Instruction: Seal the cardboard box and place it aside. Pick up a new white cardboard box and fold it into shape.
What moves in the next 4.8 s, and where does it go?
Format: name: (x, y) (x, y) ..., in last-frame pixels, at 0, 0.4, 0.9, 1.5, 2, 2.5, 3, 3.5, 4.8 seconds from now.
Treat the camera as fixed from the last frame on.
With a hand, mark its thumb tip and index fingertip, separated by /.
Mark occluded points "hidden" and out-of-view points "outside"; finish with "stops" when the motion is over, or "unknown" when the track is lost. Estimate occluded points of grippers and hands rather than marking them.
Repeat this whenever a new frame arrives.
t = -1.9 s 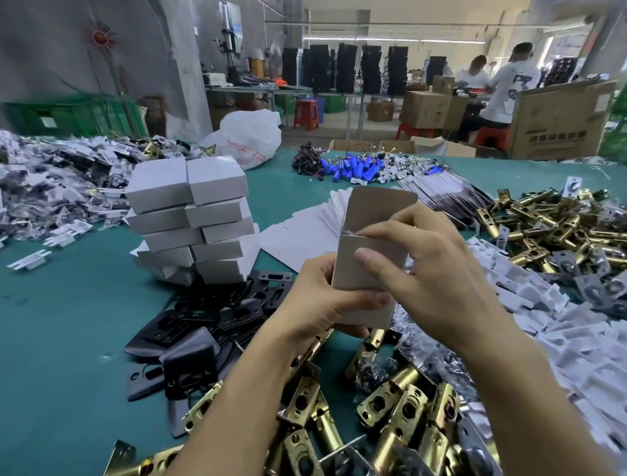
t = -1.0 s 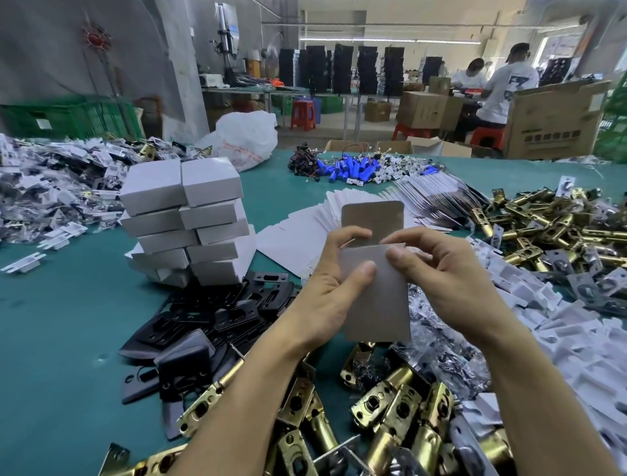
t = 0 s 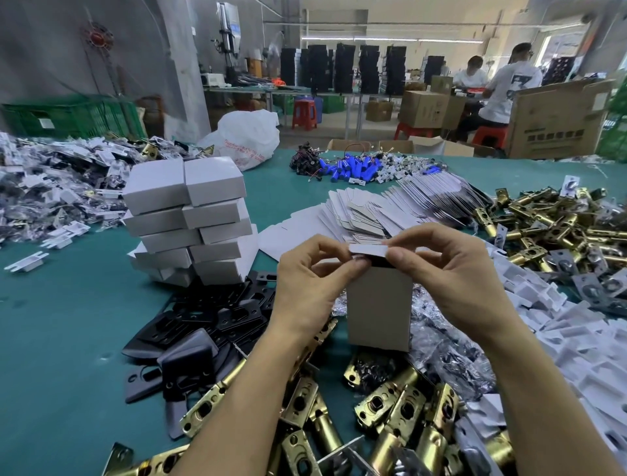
white cardboard box: (379, 299) (379, 302) (372, 303) (370, 286) (379, 259) (223, 143) (192, 156) stops
white cardboard box: hidden hidden hidden hidden hidden (305, 232) (305, 232) (310, 230) (299, 215)
left hand: (367, 260)/(357, 256) (376, 269)/(350, 259) (343, 258)/(364, 252) (370, 256)/(366, 231) (371, 274)/(362, 282) (221, 126)/(232, 155) (205, 152)/(204, 171) (311, 265)/(308, 251) (288, 237)/(277, 223)
right hand: (391, 256)/(386, 244) (380, 258)/(386, 255) (369, 280)/(365, 262) (388, 248)/(382, 235) (413, 224)/(407, 210) (363, 257)/(357, 238) (351, 261)/(345, 244) (358, 296)/(351, 299) (359, 290)/(356, 291)

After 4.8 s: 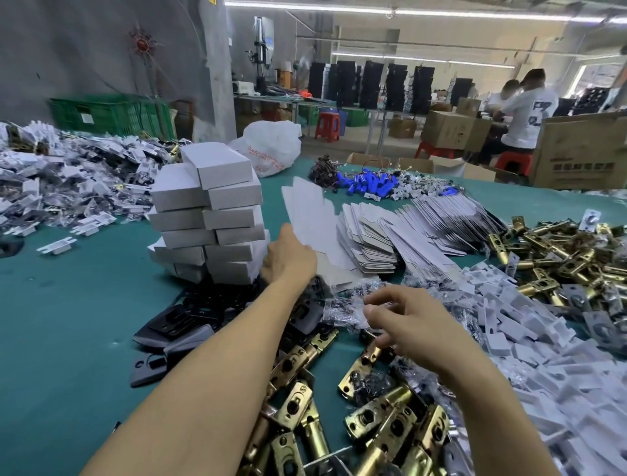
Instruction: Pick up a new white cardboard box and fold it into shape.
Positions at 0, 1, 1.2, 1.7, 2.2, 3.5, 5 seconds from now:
white cardboard box: (312, 226) (321, 241) (323, 241) (332, 221) (415, 235) (337, 251) (371, 245)
left hand: (300, 245)/(290, 231) (307, 261)/(295, 262) (307, 264)/(302, 266) (315, 244)/(313, 255) (408, 264)/(400, 284) (396, 277)/(357, 226) (410, 271)/(342, 199)
right hand: (363, 303)/(360, 304) (362, 305)/(359, 301) (362, 304)/(359, 300) (376, 292)/(377, 286) (403, 254)/(402, 251) (337, 317)/(328, 278) (406, 252)/(406, 219)

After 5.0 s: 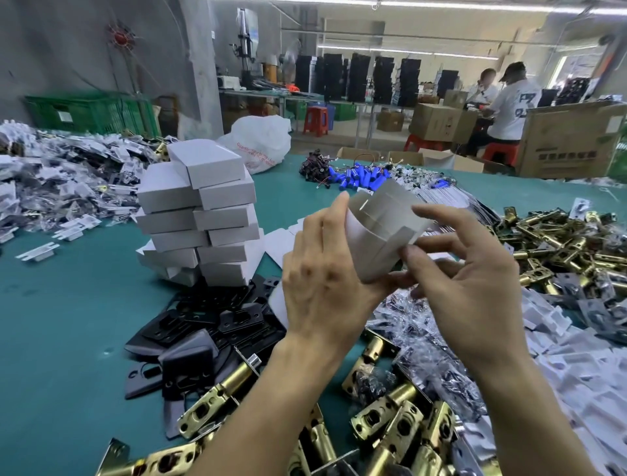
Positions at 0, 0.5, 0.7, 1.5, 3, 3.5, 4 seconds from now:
white cardboard box: (372, 243) (380, 249) (377, 256) (381, 256) (375, 272) (386, 275) (382, 275)
left hand: (410, 267)/(338, 195) (401, 253)/(362, 218) (405, 260)/(363, 221) (404, 271)/(370, 249) (384, 305)/(359, 224) (385, 309)/(367, 226) (378, 305)/(357, 226)
right hand: (406, 248)/(407, 214) (375, 268)/(376, 234) (375, 264)/(375, 242) (362, 278)/(371, 268) (382, 257)/(392, 240) (396, 255)/(406, 257) (384, 256)/(386, 251)

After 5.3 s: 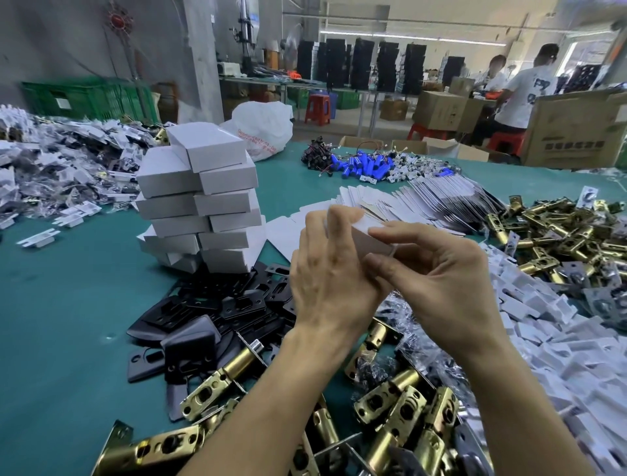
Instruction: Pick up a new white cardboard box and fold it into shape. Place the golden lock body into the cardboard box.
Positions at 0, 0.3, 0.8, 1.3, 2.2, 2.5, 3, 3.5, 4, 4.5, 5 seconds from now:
white cardboard box: (370, 245) (379, 263) (368, 288) (386, 261) (315, 214) (310, 208) (348, 219) (372, 258) (377, 292) (372, 262) (372, 254)
golden lock latch body: (367, 349) (367, 349) (367, 349) (367, 349) (366, 355) (349, 349) (416, 246) (500, 189) (439, 218) hidden hidden
left hand: (387, 251)/(354, 213) (423, 259)/(386, 182) (395, 218)/(373, 208) (388, 212)/(380, 205) (365, 215)/(302, 191) (364, 210)/(304, 198) (395, 253)/(326, 213) (406, 294)/(385, 246) (396, 333)/(413, 284) (394, 287)/(409, 265) (392, 284)/(404, 258)
right hand: (365, 261)/(367, 231) (415, 242)/(413, 216) (401, 239)/(394, 209) (401, 261)/(409, 214) (374, 343)/(346, 326) (343, 343)/(331, 328) (396, 251)/(428, 227) (487, 184)/(540, 155) (416, 224)/(457, 168) (428, 209)/(406, 212) (380, 271)/(384, 236)

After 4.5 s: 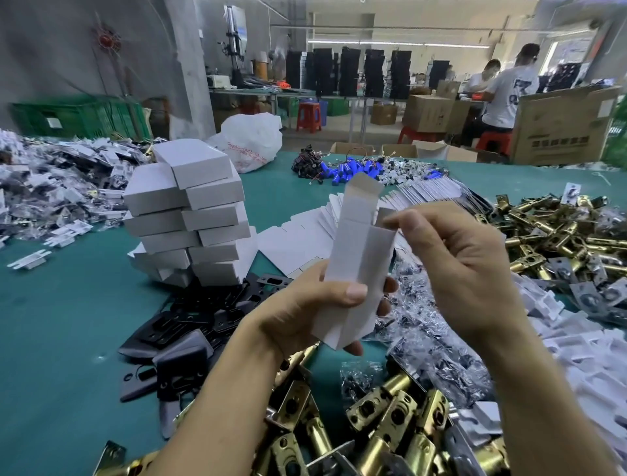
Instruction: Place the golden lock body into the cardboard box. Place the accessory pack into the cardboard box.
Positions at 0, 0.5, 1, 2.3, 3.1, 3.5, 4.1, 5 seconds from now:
white cardboard box: (355, 270) (356, 262) (354, 251) (348, 245) (356, 260) (382, 285) (387, 298) (362, 252)
small white plastic insert: hidden hidden hidden hidden (430, 241) (417, 216) (400, 270) hidden
left hand: (374, 294)/(393, 270) (374, 291)/(388, 264) (365, 246)/(342, 242) (385, 294)/(349, 235) (386, 310)/(347, 260) (386, 345)/(376, 275) (386, 360)/(389, 285) (386, 307)/(358, 253)
right hand: (404, 216)/(385, 220) (364, 278)/(368, 243) (361, 283)/(373, 245) (488, 312)/(473, 269) (444, 227)/(442, 215) (436, 199)/(439, 180) (402, 261)/(402, 277) (373, 261)/(395, 179)

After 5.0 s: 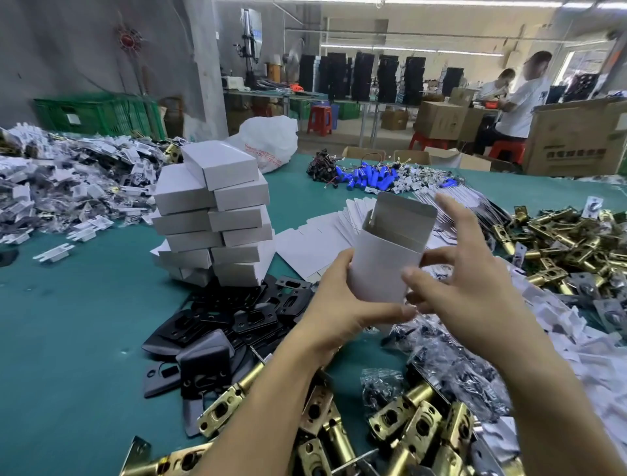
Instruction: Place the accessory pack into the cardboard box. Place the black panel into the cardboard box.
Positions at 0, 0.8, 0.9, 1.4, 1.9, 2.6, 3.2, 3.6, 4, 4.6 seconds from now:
white cardboard box: (387, 260) (293, 212) (296, 212) (310, 214) (343, 229) (394, 277) (400, 285) (398, 283) (391, 268) (369, 253)
black metal strike panel: hidden hidden hidden hidden (401, 261) (461, 218) (413, 248) hidden hidden hidden
left hand: (412, 317)/(381, 261) (321, 223)/(307, 229) (326, 226)/(311, 231) (340, 231)/(321, 227) (378, 257)/(349, 239) (400, 314)/(394, 287) (408, 323)/(409, 294) (407, 317)/(406, 291) (395, 283)/(396, 261) (392, 276)/(379, 252)
right hand: (400, 270)/(428, 190) (300, 303)/(312, 312) (302, 301)/(313, 310) (300, 299)/(301, 298) (400, 265)/(401, 254) (474, 217)/(485, 192) (424, 244)/(417, 228) (441, 236)/(420, 236) (451, 250)/(445, 259) (400, 315)/(408, 319)

